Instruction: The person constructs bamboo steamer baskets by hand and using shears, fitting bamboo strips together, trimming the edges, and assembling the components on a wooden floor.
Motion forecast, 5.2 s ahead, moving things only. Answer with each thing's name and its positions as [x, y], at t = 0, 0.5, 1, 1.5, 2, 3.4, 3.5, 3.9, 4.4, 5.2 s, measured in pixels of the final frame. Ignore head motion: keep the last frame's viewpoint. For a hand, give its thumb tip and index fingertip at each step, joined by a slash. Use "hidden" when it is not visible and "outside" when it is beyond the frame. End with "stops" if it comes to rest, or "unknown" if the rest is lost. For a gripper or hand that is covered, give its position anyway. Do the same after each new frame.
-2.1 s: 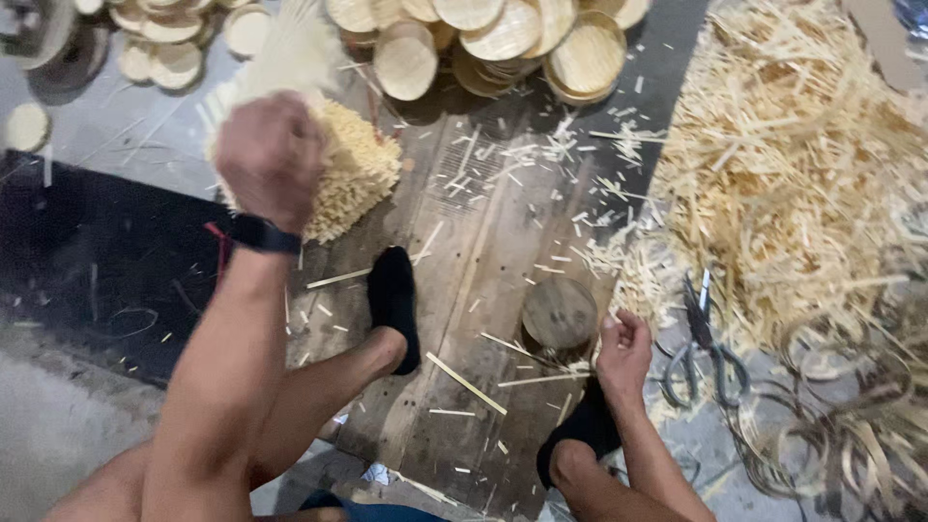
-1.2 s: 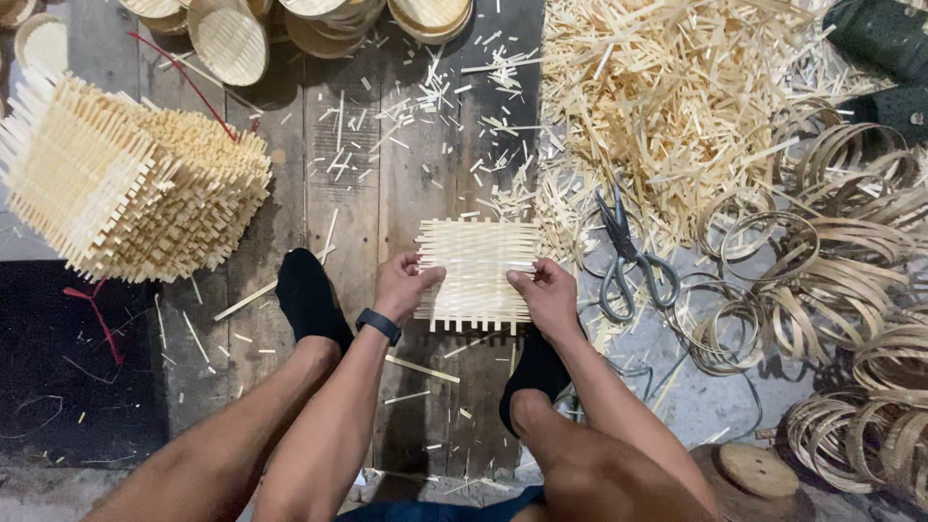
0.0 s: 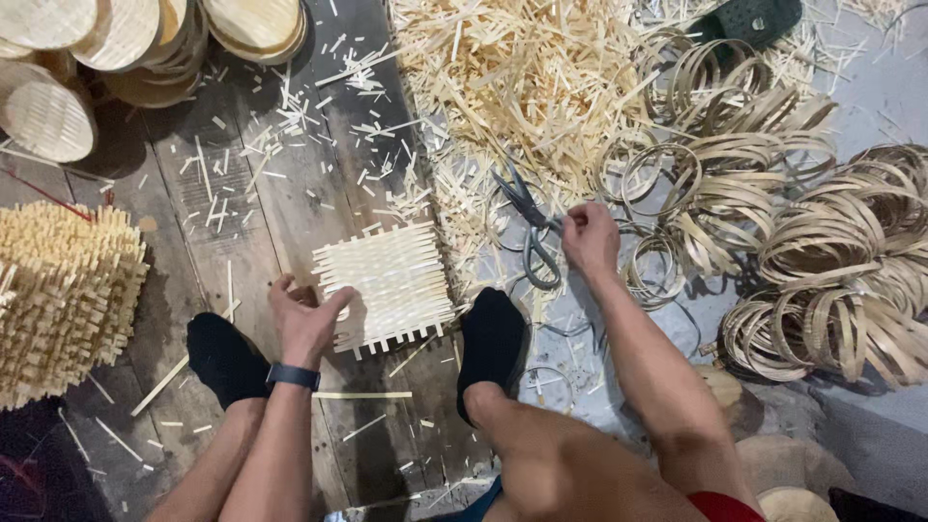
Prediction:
thin bamboo ring: [510, 220] [510, 220] [517, 218] [512, 256] [445, 235] [433, 304] [436, 303] [447, 302] [414, 276] [408, 269]
large metal shears: [535, 226] [541, 232] [571, 268] stops
left hand: [348, 294]/[287, 280] [315, 302]/[263, 292] [321, 300]/[272, 285] [417, 244]/[410, 216] [431, 256]/[435, 241] [381, 257]/[396, 274] [397, 259]/[402, 283] [396, 250]/[384, 280] [353, 262]/[349, 259] [368, 268]/[361, 262]
right hand: [556, 215]/[565, 211] [545, 259]/[564, 236] [527, 261]/[529, 247] [546, 248]/[535, 253] [435, 291]/[452, 240] [455, 242]/[453, 269] [450, 244]/[458, 274] [435, 234]/[473, 272] [442, 244]/[447, 244] [443, 258]/[449, 247]

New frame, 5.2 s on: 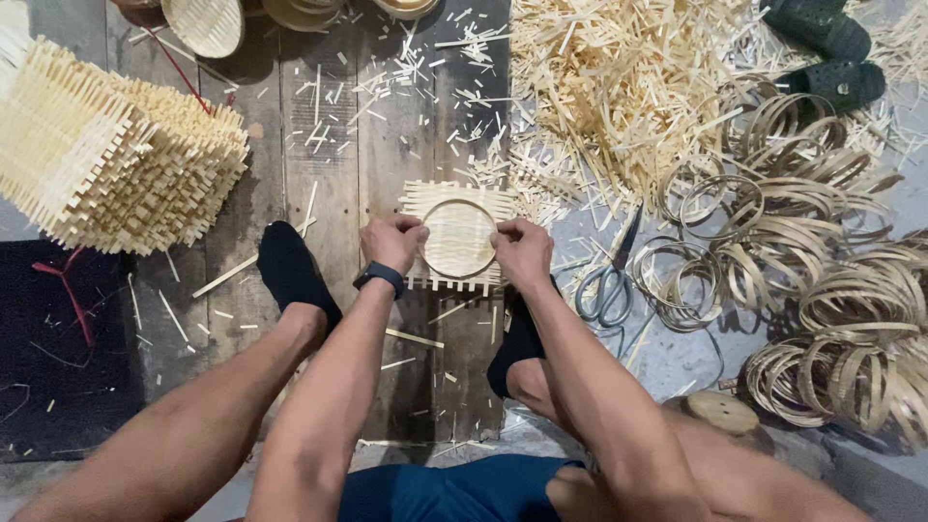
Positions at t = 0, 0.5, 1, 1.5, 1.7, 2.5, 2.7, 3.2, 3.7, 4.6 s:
left hand: [424, 228]/[418, 221] [422, 232]/[414, 228] [422, 232]/[412, 225] [429, 225]/[420, 220] [431, 226]/[422, 221] [469, 196]/[466, 190] [468, 195]/[462, 192] [465, 198]/[461, 202] [437, 206]/[437, 216] [449, 265]/[456, 232]
right hand: [495, 235]/[501, 228] [494, 227]/[498, 221] [489, 223]/[494, 220] [493, 222]/[498, 218] [491, 224]/[496, 220] [449, 265]/[451, 283] [465, 260]/[468, 278] [482, 212]/[501, 237] [460, 196]/[466, 212] [582, 301]/[612, 291]

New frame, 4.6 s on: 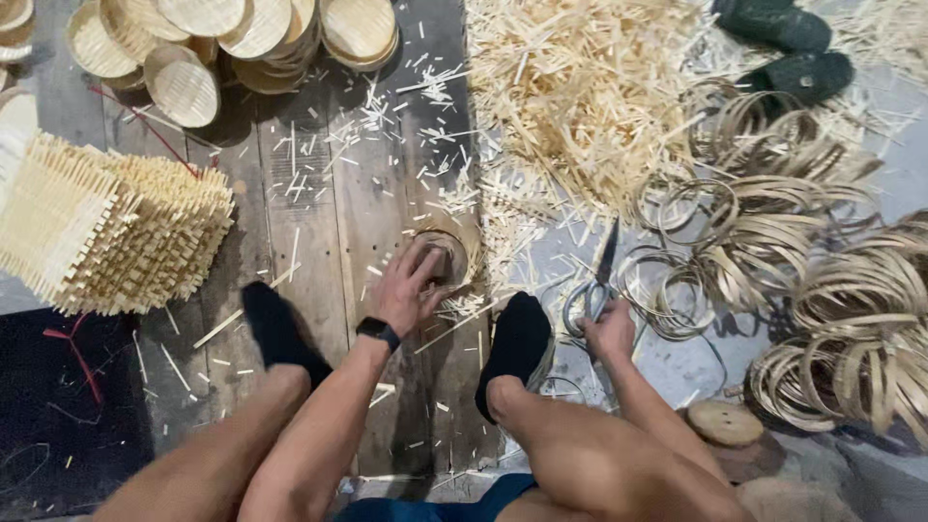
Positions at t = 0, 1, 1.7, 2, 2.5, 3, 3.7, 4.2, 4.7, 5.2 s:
woven bamboo mat: [447, 261] [460, 267] [453, 268] [455, 266] [453, 269] [450, 268] [449, 272] [448, 277] [448, 273] [456, 290]
large metal shears: [599, 287] [526, 271] [508, 251] [521, 253] [510, 252] [508, 250] [523, 254] [520, 257] [573, 237] [580, 249]
round wooden mold: [442, 261] [454, 263] [450, 267] [456, 266] [454, 271] [453, 270] [448, 270] [445, 278] [448, 273] [456, 295]
left hand: [437, 293]/[439, 261] [464, 273]/[446, 238] [444, 281]/[454, 241] [465, 277]/[446, 243] [442, 279]/[461, 253] [450, 286]/[468, 253] [460, 286]/[463, 257] [452, 297]/[460, 259] [462, 285]/[437, 258] [451, 253]/[448, 253]
right hand: [577, 316]/[607, 303] [549, 287]/[559, 276] [533, 270]/[549, 253] [533, 275]/[559, 257] [527, 268]/[550, 252] [531, 269]/[550, 254] [538, 269]/[557, 250] [535, 274]/[554, 251] [561, 250]/[584, 251] [477, 273]/[484, 269]

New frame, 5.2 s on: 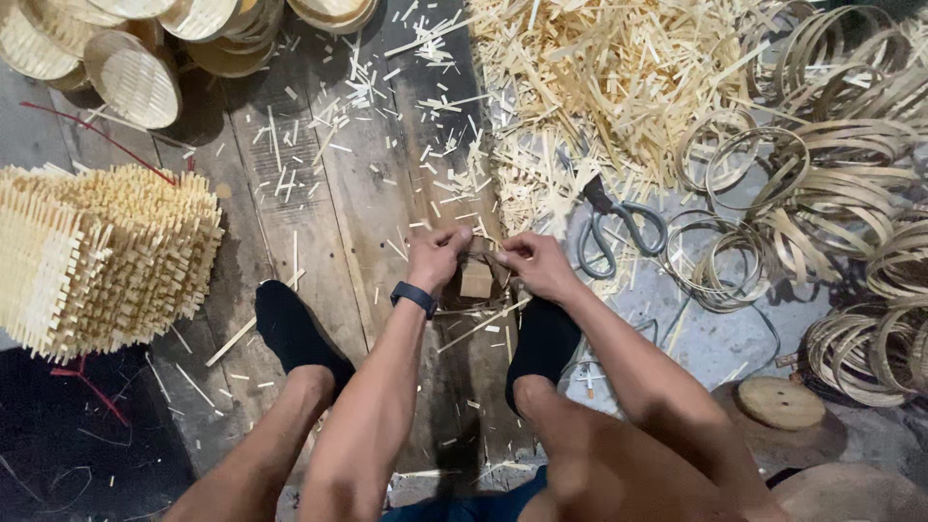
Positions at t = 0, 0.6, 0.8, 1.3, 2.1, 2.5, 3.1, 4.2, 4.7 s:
woven bamboo mat: [476, 273] [475, 274] [478, 274] [473, 271] [474, 276] [422, 275] hidden hidden hidden
round wooden mold: [476, 277] [477, 275] [478, 273] [474, 268] [489, 277] [507, 273] [485, 260] [463, 248] [463, 248]
woven bamboo mat: hidden hidden hidden hidden hidden hidden hidden outside [316, 220]
left hand: [466, 231]/[463, 230] [442, 267]/[436, 265] [450, 275]/[448, 273] [452, 278]/[459, 274] [471, 258]/[467, 248] [401, 224]/[405, 232] [470, 250]/[466, 248] outside [357, 248]/[354, 247]
right hand: [496, 253]/[503, 246] [505, 270]/[510, 268] [507, 270]/[508, 265] [501, 270]/[505, 274] [485, 282]/[493, 271] [526, 269]/[520, 273] [518, 244]/[502, 250] [510, 262]/[504, 277] [506, 271]/[502, 281]

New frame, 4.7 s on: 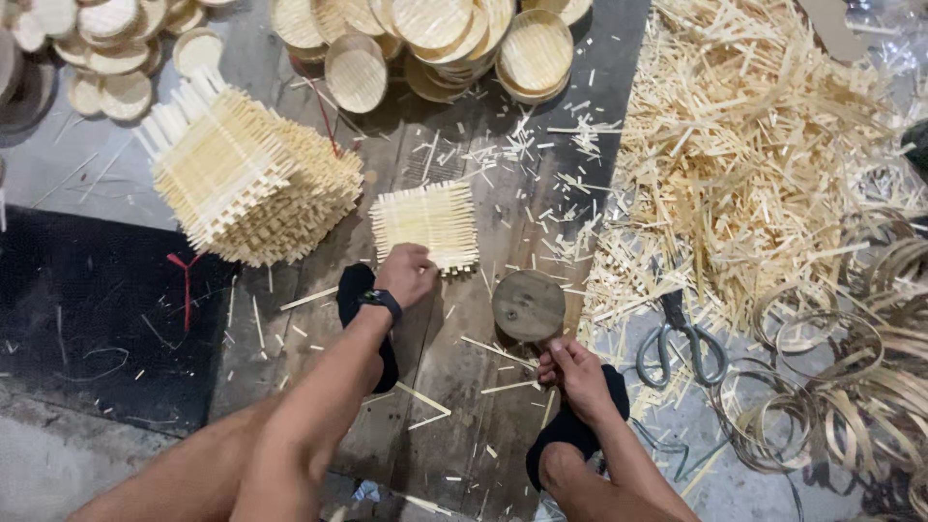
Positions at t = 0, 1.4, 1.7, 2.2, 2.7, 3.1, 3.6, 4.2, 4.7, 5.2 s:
woven bamboo mat: [425, 228] [536, 303] [525, 302] [518, 296] [526, 296] stops
thin bamboo ring: hidden hidden hidden hidden hidden [749, 396] [576, 344] [562, 388] [556, 319] [544, 361]
left hand: [437, 267]/[434, 265] [502, 325]/[487, 291] [485, 305]/[476, 291] [472, 303]/[463, 292] [436, 287]/[414, 271] [420, 268]/[401, 250] [544, 293]/[556, 292] [551, 281]/[543, 339] [522, 268]/[534, 291] [539, 303]/[527, 319]
right hand: [555, 343]/[547, 351] [556, 320]/[562, 325] [550, 317]/[565, 331] [541, 309]/[556, 308] [729, 344]/[750, 338] [730, 377]/[734, 374] [582, 365]/[605, 351] [562, 349]/[561, 325] [599, 312]/[586, 305] [584, 316]/[589, 343]

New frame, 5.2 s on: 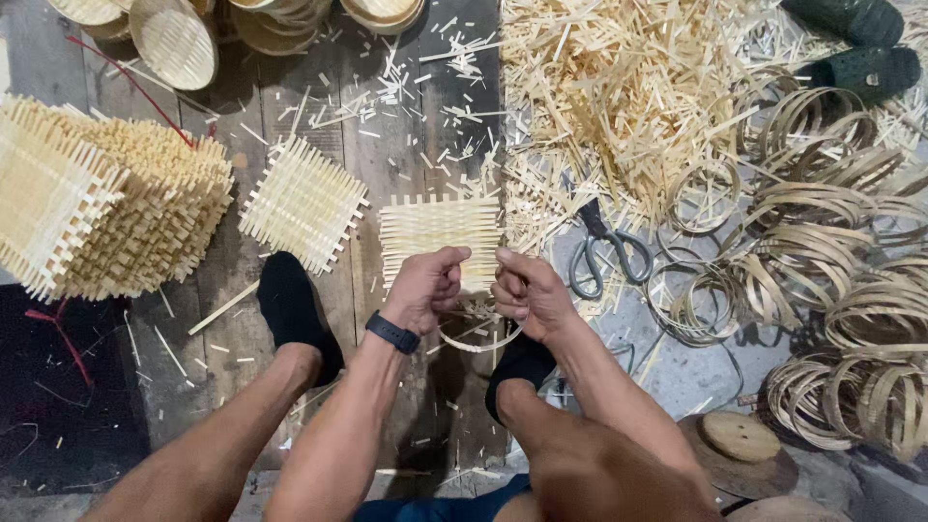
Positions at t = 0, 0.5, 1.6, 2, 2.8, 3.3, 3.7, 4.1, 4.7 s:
woven bamboo mat: [439, 245] [439, 245] [439, 245] [439, 245] [439, 245] [452, 245] stops
thin bamboo ring: [480, 307] [473, 292] [456, 250] [452, 243] [456, 245] stops
left hand: [462, 251]/[453, 270] [437, 229]/[441, 247] [416, 244]/[410, 237] [417, 244]/[410, 234] [421, 236]/[413, 229] [453, 216]/[453, 201] [463, 211]/[463, 203] [459, 208]/[460, 207] [453, 195]/[450, 206]
right hand: [507, 252]/[519, 278] [512, 269]/[508, 272] [492, 241]/[497, 234] [489, 227]/[491, 221] [491, 232]/[496, 228] [463, 265]/[466, 286] [461, 276]/[453, 297] [490, 247]/[494, 255] [500, 211]/[502, 220]

